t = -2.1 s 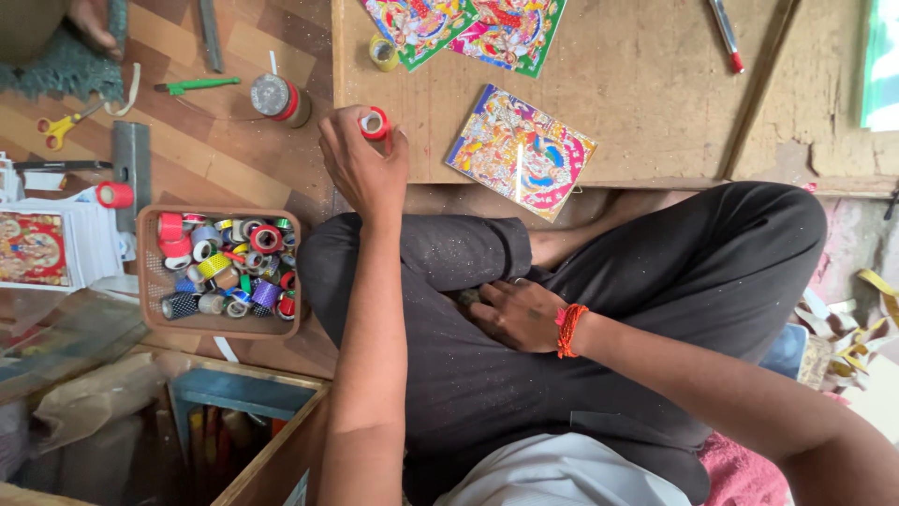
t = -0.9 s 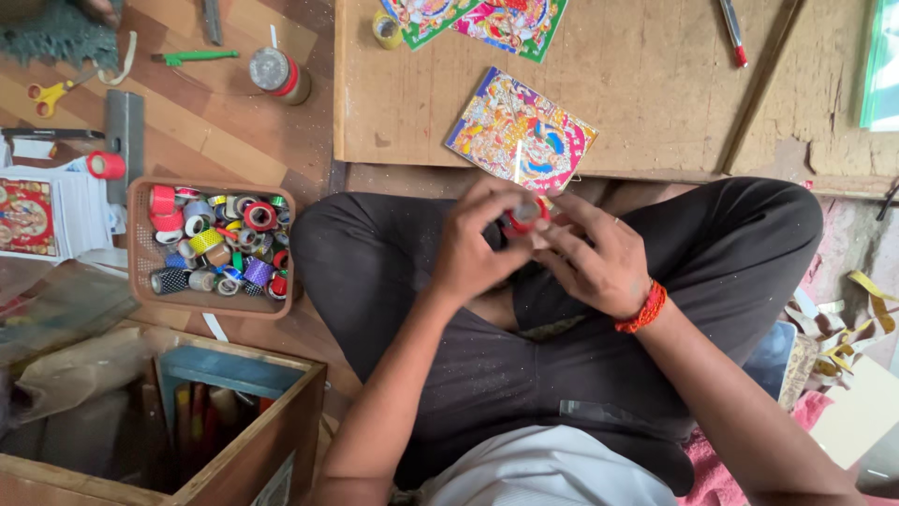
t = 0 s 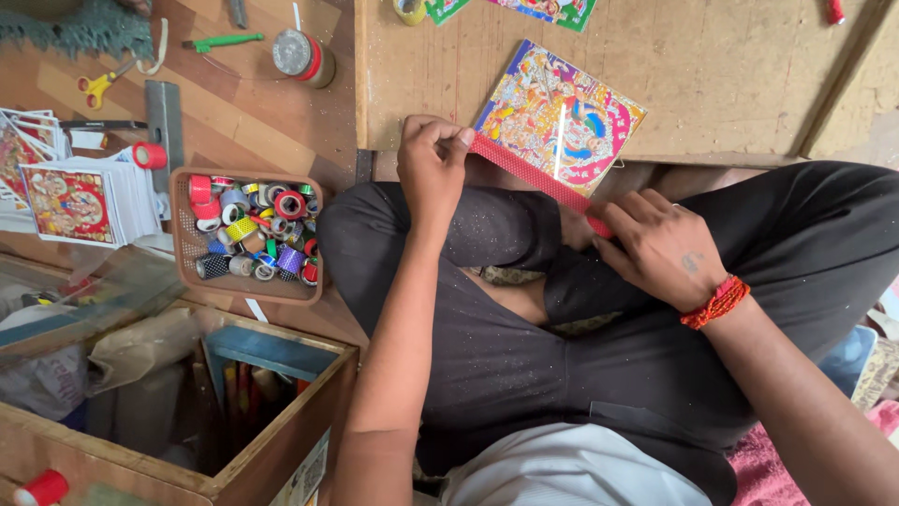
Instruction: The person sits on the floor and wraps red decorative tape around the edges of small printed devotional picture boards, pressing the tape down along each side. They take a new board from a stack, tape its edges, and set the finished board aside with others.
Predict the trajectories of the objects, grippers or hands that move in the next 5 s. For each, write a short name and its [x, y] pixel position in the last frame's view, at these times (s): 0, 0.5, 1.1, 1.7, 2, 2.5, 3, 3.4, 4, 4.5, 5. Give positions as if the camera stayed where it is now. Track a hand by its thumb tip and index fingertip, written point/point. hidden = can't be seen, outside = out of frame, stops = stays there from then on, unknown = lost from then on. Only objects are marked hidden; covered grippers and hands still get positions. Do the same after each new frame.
red dotted tape roll: [600, 225] [602, 222] [601, 220] [600, 220] [589, 200] [591, 206] [591, 206] [594, 207] stops
devotional picture board: [560, 121] [560, 121] [560, 121] [560, 121] [560, 121] [549, 121] [548, 117] [551, 123] [554, 139] stops
left hand: [471, 128]/[462, 133] [475, 125]/[466, 130] [479, 125]/[466, 131] [477, 127]/[466, 134] [476, 126]/[462, 133] [477, 129]/[443, 108] [585, 191]/[548, 116] [450, 113]/[395, 62] [486, 151]/[484, 130] [501, 181]/[500, 136] [481, 180]/[494, 139]
right hand: [598, 239]/[601, 214] [599, 234]/[598, 207] [607, 236]/[592, 197] [605, 235]/[595, 197] [585, 199]/[592, 177] [596, 189]/[575, 152] [598, 192]/[574, 154] [601, 189]/[577, 154] [600, 186]/[581, 165] [576, 195]/[582, 167] [587, 207]/[575, 165]

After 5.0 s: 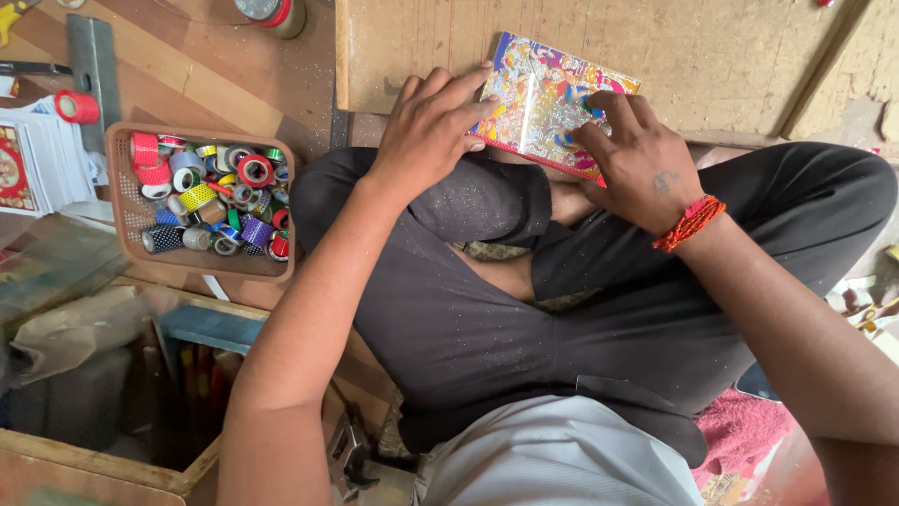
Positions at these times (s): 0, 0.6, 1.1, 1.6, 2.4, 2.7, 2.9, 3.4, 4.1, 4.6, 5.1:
red dotted tape roll: [600, 181] [598, 186] [597, 190] [599, 182] [691, 103] [704, 119] [647, 134] [649, 136] [623, 143] [602, 131] [557, 141]
devotional picture board: [553, 107] [582, 104] [554, 108] [564, 110] [626, 190] [674, 203] [686, 197] [727, 201] [714, 204] [712, 209] [668, 216]
left hand: [476, 149]/[494, 103] [453, 137]/[475, 120] [456, 153]/[487, 107] [546, 94]/[553, 44] [659, 85]/[617, 126] [712, 153]/[688, 125] [689, 159]/[676, 126] [738, 219]/[652, 81] [708, 209]/[626, 86] [683, 200]/[595, 90] [629, 204]/[562, 86]
right hand: [585, 181]/[577, 135] [489, 135]/[482, 26] [486, 187]/[516, 121] [550, 130]/[527, 128] [673, 227]/[689, 209] [714, 258]/[748, 234] [738, 252]/[764, 223] [779, 256]/[844, 203] [744, 225]/[759, 179] [798, 248]/[823, 232] [838, 298]/[849, 267]

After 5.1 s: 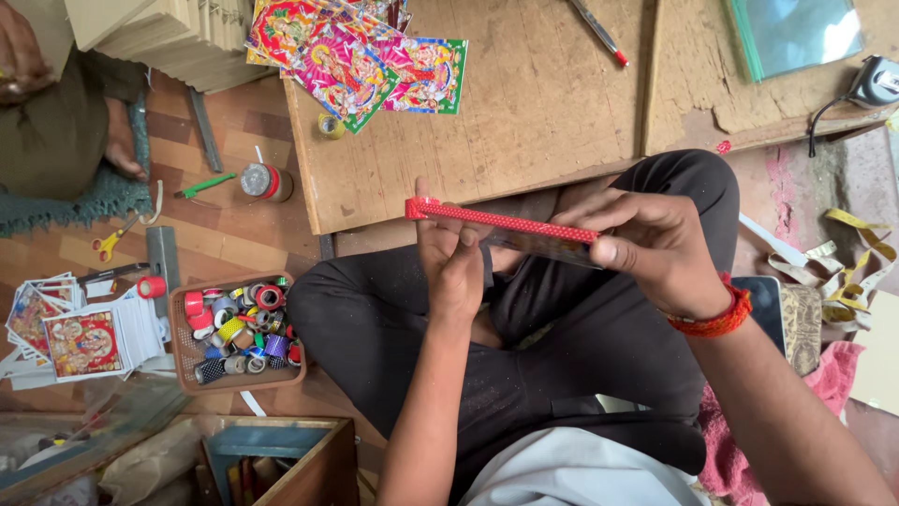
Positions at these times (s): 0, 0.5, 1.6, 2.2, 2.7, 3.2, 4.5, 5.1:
red dotted tape roll: [420, 208] [445, 214] [450, 218] [472, 221] [371, 205] [372, 224] [361, 260] [327, 234]
devotional picture board: [520, 235] [527, 240] [518, 263] [518, 279] [519, 265] [515, 269] [440, 331] [427, 255]
left hand: [471, 232]/[424, 174] [482, 242]/[454, 185] [460, 258]/[478, 231] [486, 264]/[498, 229] [409, 227]/[376, 158] [438, 234]/[373, 182] [402, 271]/[358, 232] [398, 251]/[322, 205]
right hand: [594, 248]/[591, 225] [593, 255]/[612, 250] [529, 285]/[552, 261] [517, 294]/[548, 286] [532, 265]/[551, 235] [530, 269]/[551, 242] [457, 284]/[447, 256] [464, 264]/[449, 200]

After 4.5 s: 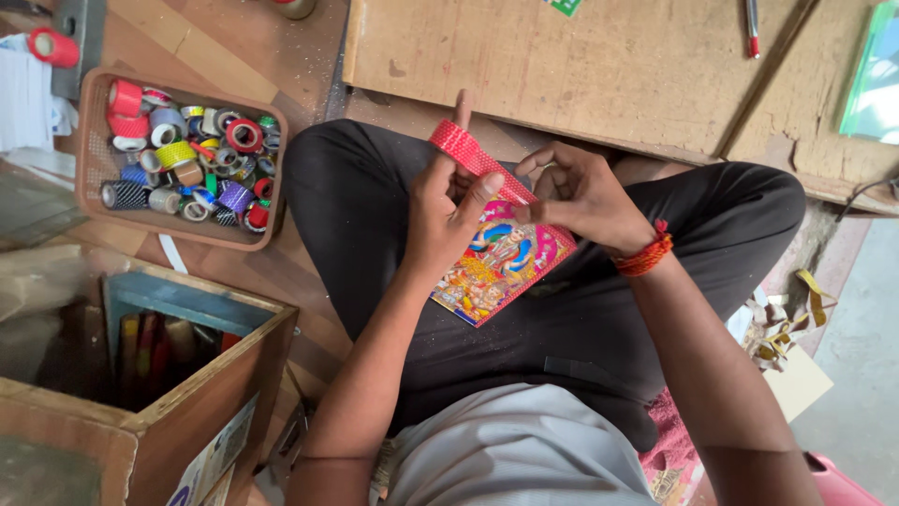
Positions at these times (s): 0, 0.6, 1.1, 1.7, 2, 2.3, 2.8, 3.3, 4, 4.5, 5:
red dotted tape roll: [452, 139] [458, 86] [448, 89] [429, 109] [438, 117] [443, 148] [435, 163] [433, 162] [430, 157] [428, 155] [435, 151]
devotional picture board: [499, 257] [554, 169] [538, 156] [535, 181] [546, 187] [540, 207] [523, 212] [511, 207] [522, 209] [525, 208] [534, 207]
small clear glass strip: [573, 368] [573, 368] [573, 368] [573, 368] [573, 368] [696, 220] [593, 164] [575, 198] [633, 199] [656, 195] [590, 339]
left hand: [501, 175]/[462, 103] [550, 149]/[461, 43] [521, 112]/[452, 46] [513, 133]/[429, 64] [532, 160]/[432, 74] [528, 188]/[437, 94] [511, 205]/[430, 115] [510, 205]/[430, 116] [508, 198]/[422, 110] [509, 197]/[421, 109] [519, 188]/[427, 104]
right hand: [527, 213]/[524, 177] [568, 195]/[599, 114] [552, 175]/[535, 124] [616, 324]/[617, 288] [615, 390]/[609, 358] [661, 270]/[674, 263] [547, 197]/[567, 187] [529, 196]/[559, 193] [569, 211]/[603, 202] [586, 201]/[617, 200] [605, 321]/[609, 286]

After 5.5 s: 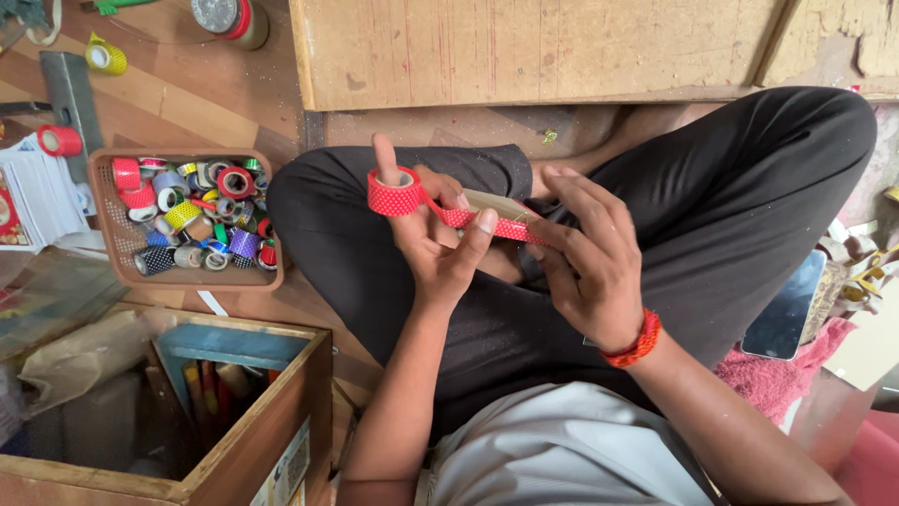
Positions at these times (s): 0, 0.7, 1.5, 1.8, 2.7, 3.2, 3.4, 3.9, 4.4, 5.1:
red dotted tape roll: [395, 191] [384, 188] [389, 193] [391, 189] [366, 189] [383, 230] [387, 235] [376, 212] [369, 206] [476, 149]
devotional picture board: [503, 215] [504, 219] [471, 214] [468, 215] [496, 212] [480, 220] [475, 225] [478, 215] [475, 215] [534, 196]
left hand: [487, 214]/[378, 145] [467, 198]/[369, 141] [470, 215]/[367, 151] [468, 217]/[369, 147] [457, 220]/[337, 138] [480, 243]/[387, 171] [481, 254]/[364, 182] [466, 243]/[355, 152] [459, 238]/[344, 147] [553, 232]/[468, 106]
right hand: [538, 243]/[536, 219] [534, 243]/[563, 226] [503, 241]/[460, 206] [494, 239]/[452, 202] [533, 224]/[542, 214] [523, 239]/[529, 216] [524, 244]/[523, 220] [512, 240]/[527, 228] [508, 238]/[498, 214] [554, 214]/[547, 174]

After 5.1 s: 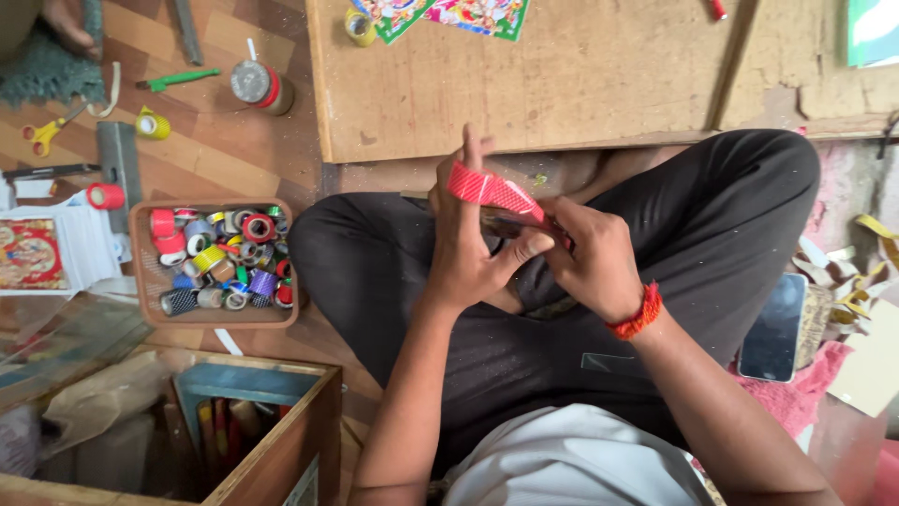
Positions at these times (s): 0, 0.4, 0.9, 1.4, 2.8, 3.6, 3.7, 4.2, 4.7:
red dotted tape roll: [471, 183] [391, 139] [395, 151] [406, 147] [404, 149] [397, 193] [397, 192] [409, 206] [414, 204]
devotional picture board: [523, 222] [514, 197] [515, 201] [519, 203] [514, 211] [533, 228] [520, 222] [501, 232] [473, 218]
left hand: [539, 250]/[462, 148] [408, 151]/[386, 118] [443, 155]/[392, 122] [453, 149]/[399, 115] [466, 163]/[400, 111] [455, 194]/[390, 156] [455, 190]/[391, 156] [449, 201]/[401, 171] [443, 210]/[407, 173]
right hand: [542, 240]/[534, 205] [556, 208]/[559, 190] [556, 210]/[559, 187] [564, 207]/[565, 189] [493, 166]/[520, 171] [474, 238]/[457, 188] [489, 237]/[477, 192] [523, 272]/[518, 218] [465, 224]/[447, 193]

